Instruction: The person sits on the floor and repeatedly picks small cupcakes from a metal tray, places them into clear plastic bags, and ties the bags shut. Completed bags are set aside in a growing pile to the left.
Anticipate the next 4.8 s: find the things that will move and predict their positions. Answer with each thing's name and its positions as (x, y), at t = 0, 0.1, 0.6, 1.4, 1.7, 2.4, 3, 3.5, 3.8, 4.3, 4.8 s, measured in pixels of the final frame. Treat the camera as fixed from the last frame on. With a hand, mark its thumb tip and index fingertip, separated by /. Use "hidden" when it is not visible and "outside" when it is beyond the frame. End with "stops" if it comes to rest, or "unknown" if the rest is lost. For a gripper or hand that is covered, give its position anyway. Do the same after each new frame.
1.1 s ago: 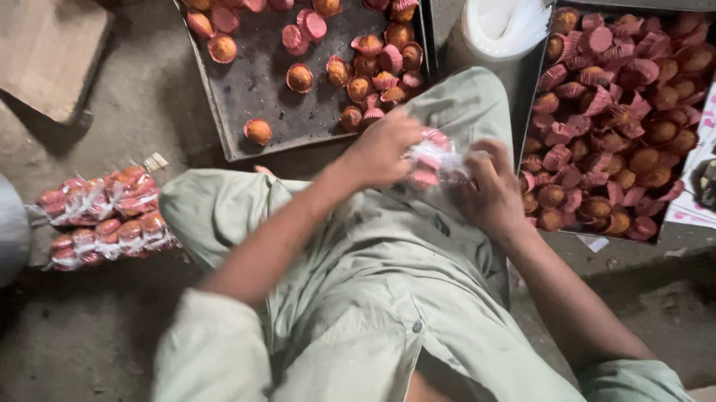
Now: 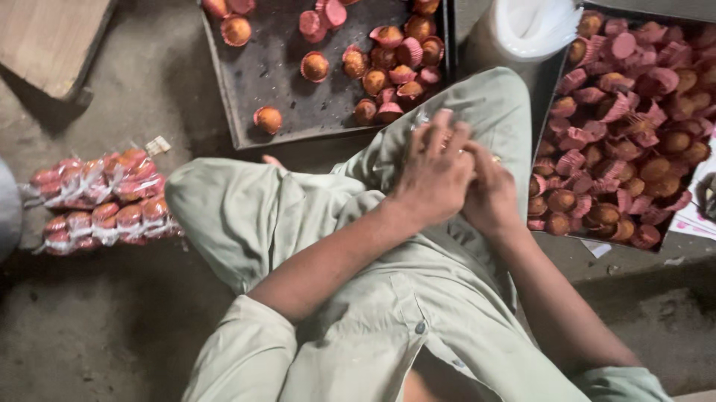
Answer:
clear bag filled with cupcakes: (443, 145) (457, 148) (464, 148) (325, 166) (146, 151) (152, 168) stops
empty clear plastic bag: hidden hidden hidden hidden hidden hidden hidden (334, 116) (238, 99) (260, 83) (342, 135)
crumpled clear plastic bag: hidden hidden hidden hidden hidden hidden hidden (348, 158) (330, 141) (324, 158) hidden
left hand: (465, 176)/(462, 154) (489, 177)/(489, 143) (477, 184)/(494, 138) (306, 146)/(308, 141) (114, 156)/(125, 150) (301, 115)/(293, 102) (325, 151)/(319, 141) (313, 124)/(314, 121) (230, 109)/(218, 94) (247, 85)/(262, 105) (328, 108)/(333, 107)
right hand: (459, 173)/(465, 145) (485, 165)/(494, 147) (490, 171)/(489, 158) (413, 144)/(408, 120) (377, 168)/(373, 159) (351, 164)/(345, 160) (516, 22)/(535, 23) (363, 145)/(367, 153) (352, 162)/(344, 152) (332, 172)/(339, 167) (355, 97)/(351, 92)

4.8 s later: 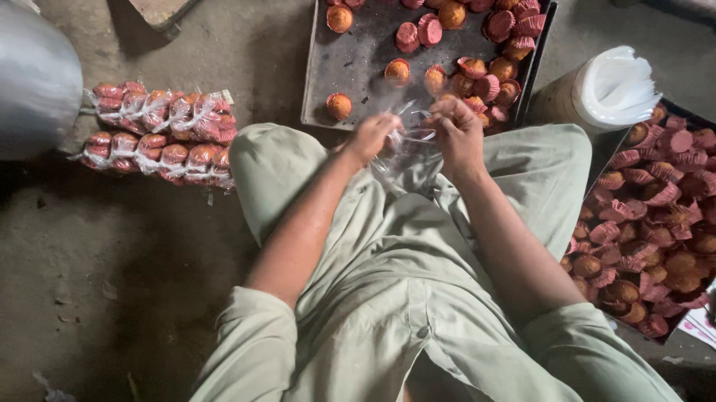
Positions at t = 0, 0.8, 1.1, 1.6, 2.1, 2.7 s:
empty clear plastic bag: (405, 145) (409, 151) (418, 155) (310, 37) (338, 60) (398, 64)
cupcake in pink liner: (338, 106) (338, 106) (338, 106) (338, 106) (366, 110) (401, 115)
cupcake in pink liner: (447, 106) (447, 106) (447, 106) (447, 106) (440, 107) (429, 109)
left hand: (400, 117)/(404, 118) (398, 129)/(383, 131) (424, 155)/(420, 139) (331, 85)/(301, 42) (358, 106)/(345, 90) (404, 105)/(412, 104)
right hand: (431, 114)/(429, 109) (417, 157)/(423, 134) (426, 159)/(427, 131) (462, 82)/(466, 61) (424, 88)/(428, 69) (414, 121)/(446, 85)

